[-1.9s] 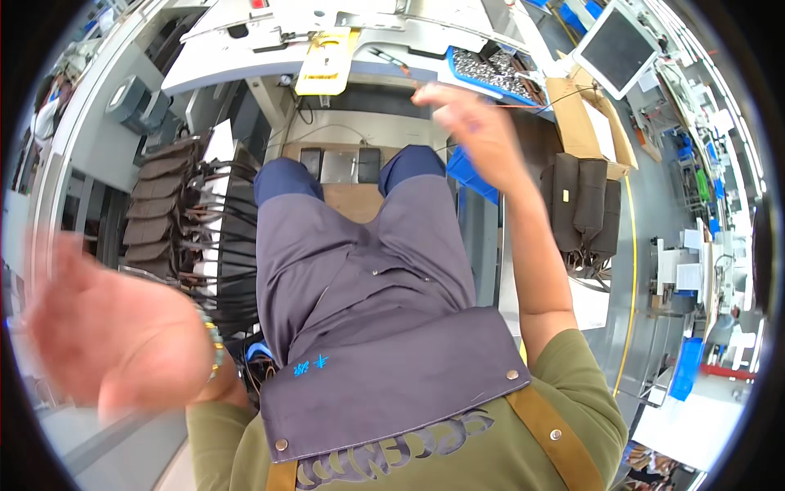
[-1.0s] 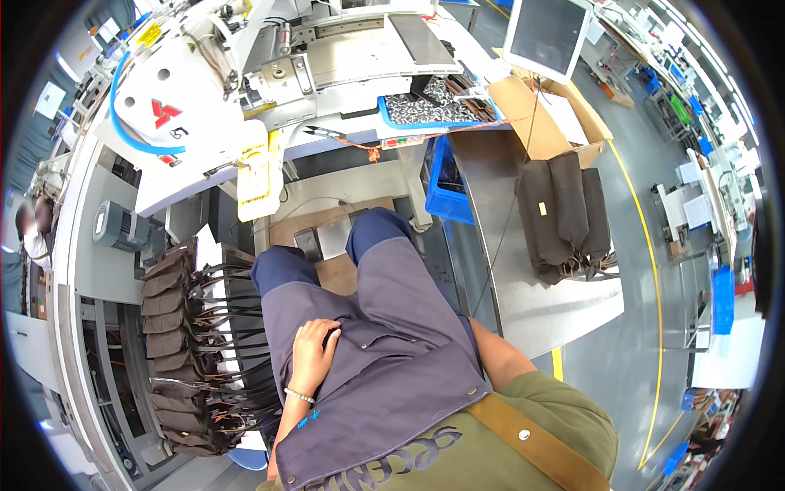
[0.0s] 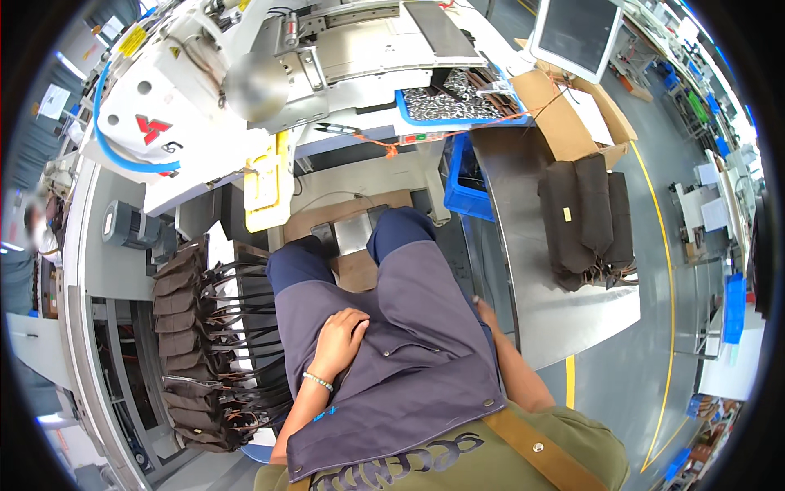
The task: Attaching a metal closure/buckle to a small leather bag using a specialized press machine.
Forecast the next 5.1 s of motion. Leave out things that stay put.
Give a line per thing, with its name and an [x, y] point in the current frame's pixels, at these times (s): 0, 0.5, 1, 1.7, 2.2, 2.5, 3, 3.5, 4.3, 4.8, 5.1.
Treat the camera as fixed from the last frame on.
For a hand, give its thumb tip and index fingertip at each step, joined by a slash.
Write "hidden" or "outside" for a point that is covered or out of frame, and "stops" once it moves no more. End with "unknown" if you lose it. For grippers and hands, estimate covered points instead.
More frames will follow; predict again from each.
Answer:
dark brown small leather bag: [621, 221] [621, 221] [621, 221] [621, 221] [620, 220] [631, 213] [379, 294] [251, 377] [329, 342] [281, 346] [303, 347]
black thread snips: [337, 128] [337, 128] [332, 129] [351, 115] [344, 121] stops
left hand: [367, 325]/[365, 320] [362, 323]/[361, 318] [359, 315]/[359, 310] [382, 315]/[401, 311] outside [420, 490]/[454, 473] [299, 283]/[334, 257] [224, 359]/[239, 362] [290, 278]/[304, 303] [240, 287]/[256, 319] [265, 289]/[277, 315]
right hand: [472, 300]/[462, 299] [378, 151]/[363, 142] [347, 130]/[338, 124] [334, 150]/[333, 139] [625, 243]/[647, 248] [647, 238]/[645, 244] [427, 359]/[418, 350] [527, 86]/[521, 80] [562, 62]/[583, 57] [451, 311]/[449, 315] [440, 315]/[437, 321]

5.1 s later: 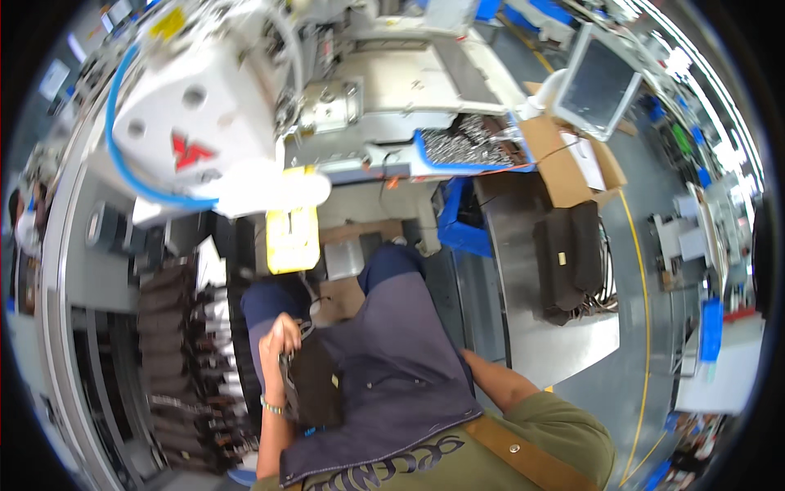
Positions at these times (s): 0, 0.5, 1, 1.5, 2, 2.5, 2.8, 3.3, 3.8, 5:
dark brown small leather bag: [314, 383] [320, 402] [353, 419] [411, 449] [331, 436] [300, 447] [311, 441] [328, 432] [321, 394] [335, 400]
left hand: [275, 325]/[286, 351] [314, 317]/[315, 350] [324, 331]/[330, 354] [412, 399]/[439, 377] [370, 366]/[338, 357] [385, 387]/[349, 370] [383, 389]/[346, 373] [363, 393]/[328, 381] [281, 340]/[280, 361] [350, 332]/[358, 337]
right hand: [428, 343]/[425, 349] [431, 272]/[418, 267] [394, 309]/[396, 313] [347, 387]/[378, 363] [386, 384]/[379, 379] [353, 412]/[339, 390] [366, 413]/[345, 397] [331, 422]/[334, 427] [476, 135]/[475, 130] [483, 148]/[487, 145]

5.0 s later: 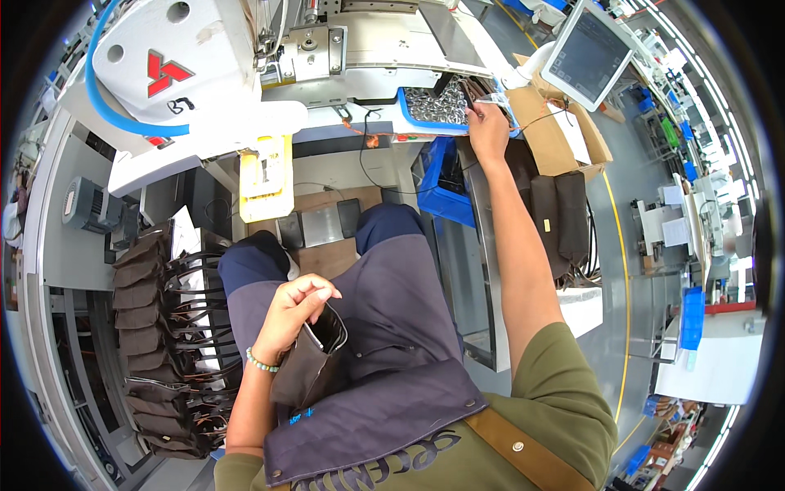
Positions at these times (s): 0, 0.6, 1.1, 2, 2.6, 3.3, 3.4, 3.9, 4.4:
dark brown small leather bag: [309, 361] [312, 370] [316, 371] [318, 373] [322, 368] [317, 363] [313, 363] [305, 350] [292, 340]
short dark leather strip: [471, 98] [326, 262] [345, 254] [344, 273] [325, 281] [320, 270] [319, 268] [269, 141] [264, 156]
small metal ring buckle: hidden [324, 274] [314, 285] [313, 281] [321, 274] [326, 256] [335, 252] hidden hidden
left hand: [326, 291]/[335, 298] [318, 285]/[323, 288] [305, 283]/[316, 298] [304, 282]/[318, 295] [300, 277]/[314, 282] [295, 278]/[305, 298] [292, 279]/[302, 301] [296, 276]/[293, 261] [293, 267]/[282, 228]
right hand: [468, 111]/[472, 109] [328, 275]/[324, 275] [347, 251]/[333, 260] [355, 253]/[338, 246] [340, 262]/[327, 259] [338, 256]/[324, 244] [344, 244]/[331, 232] [293, 89]/[288, 81] [277, 108]/[277, 109]

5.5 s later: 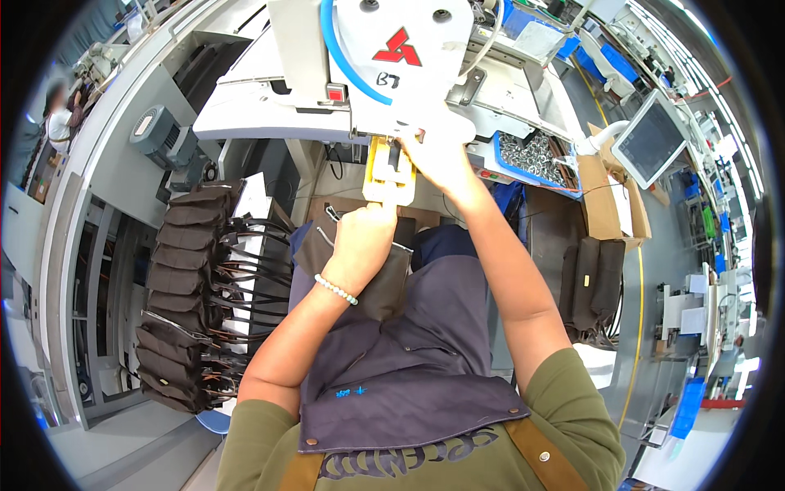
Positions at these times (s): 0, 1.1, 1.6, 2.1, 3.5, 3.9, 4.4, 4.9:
dark brown small leather bag: [374, 277] [387, 282] [369, 305] [427, 316] [397, 312] [400, 324] [401, 317] [396, 275]
left hand: [395, 216]/[384, 202] [391, 217]/[381, 208] [378, 235]/[372, 206] [391, 287]/[408, 292] [378, 281]/[374, 285] [388, 291]/[386, 295] [383, 280]/[377, 289] [367, 230]/[360, 242]
right hand: [402, 132]/[396, 119] [401, 192]/[395, 177] [426, 228]/[410, 221] [429, 267]/[433, 273] [419, 269]/[421, 275] [414, 284]/[410, 280] [428, 279]/[428, 284] [434, 231]/[431, 241]

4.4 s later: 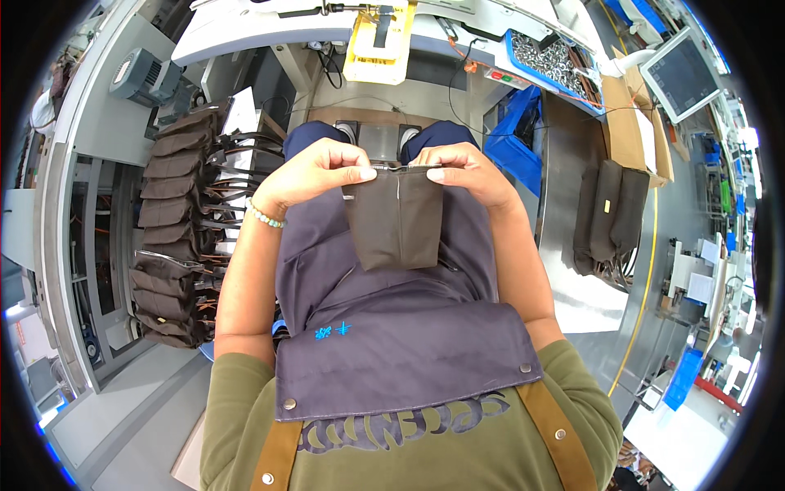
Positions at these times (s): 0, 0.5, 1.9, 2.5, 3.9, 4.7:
dark brown small leather bag: [395, 218] [387, 168] [374, 96] stops
left hand: [372, 175]/[366, 186] [351, 117]/[344, 132] [341, 47]/[346, 40] [345, 45]/[347, 37] [338, 47]/[338, 42] [343, 54]/[338, 53]
right hand: [426, 175]/[428, 182] [432, 117]/[430, 129] [419, 49]/[405, 42] [423, 53]/[410, 46] [420, 50]/[414, 52] [425, 49]/[418, 51]

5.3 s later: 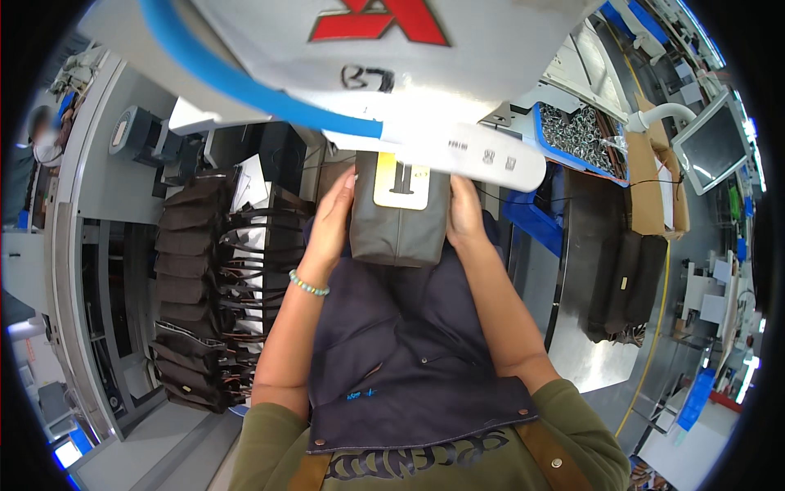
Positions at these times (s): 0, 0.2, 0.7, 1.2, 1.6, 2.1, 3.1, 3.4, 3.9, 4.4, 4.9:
dark brown small leather bag: [400, 215] [404, 199] [409, 189] [408, 227] [391, 240] [402, 175] [410, 220] [401, 220] [401, 207] [422, 194] [404, 211]
left hand: [349, 186]/[359, 173] [363, 204]/[374, 192] [357, 181]/[376, 176] [332, 225]/[386, 245] [307, 233]/[288, 164] [399, 169]/[338, 115] [331, 177]/[328, 144] [342, 193]/[338, 164] [419, 276]/[414, 233] [444, 238]/[422, 177] [417, 265]/[410, 230]
right hand: [447, 168]/[429, 160] [435, 195]/[417, 192] [443, 190]/[421, 182] [446, 243]/[408, 238] [662, 287]/[472, 195] [623, 374]/[466, 212] [463, 277]/[421, 271] [464, 209]/[466, 195] [450, 221]/[445, 211] [453, 241]/[455, 231] [432, 124]/[431, 107]

